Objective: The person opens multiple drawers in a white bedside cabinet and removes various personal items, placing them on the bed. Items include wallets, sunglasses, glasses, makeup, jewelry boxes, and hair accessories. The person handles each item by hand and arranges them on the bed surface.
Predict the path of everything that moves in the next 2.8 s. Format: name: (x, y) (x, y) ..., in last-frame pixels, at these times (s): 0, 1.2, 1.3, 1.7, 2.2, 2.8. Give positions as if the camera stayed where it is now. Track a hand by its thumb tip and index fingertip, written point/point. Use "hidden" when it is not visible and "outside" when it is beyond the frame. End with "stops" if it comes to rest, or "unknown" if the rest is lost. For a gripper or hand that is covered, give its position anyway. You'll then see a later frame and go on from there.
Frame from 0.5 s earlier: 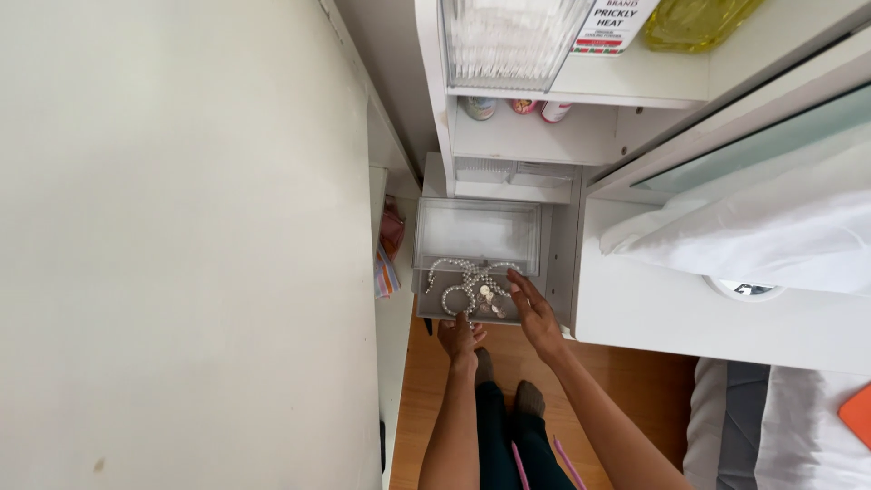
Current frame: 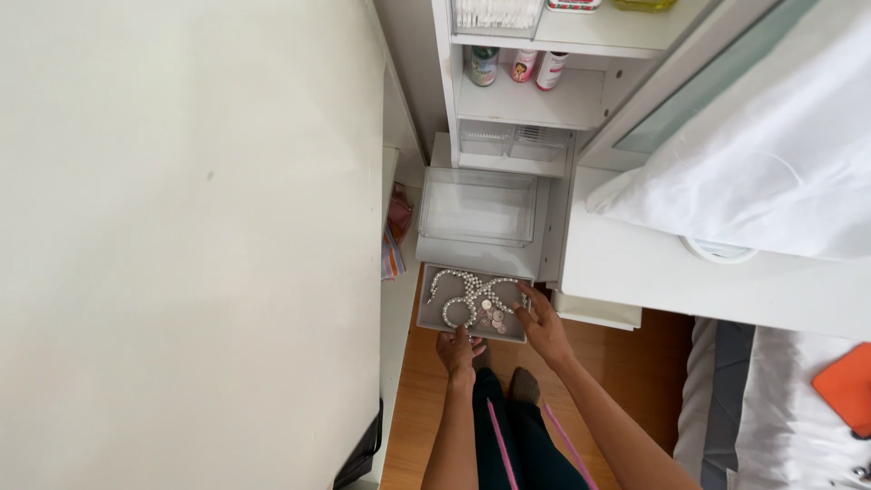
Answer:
grey jewelry tray with pearl necklaces: (475, 302) outside outside outside outside outside
left hand: (462, 329)/(460, 334) outside outside outside outside outside
right hand: (516, 305)/(517, 286) outside outside outside outside outside

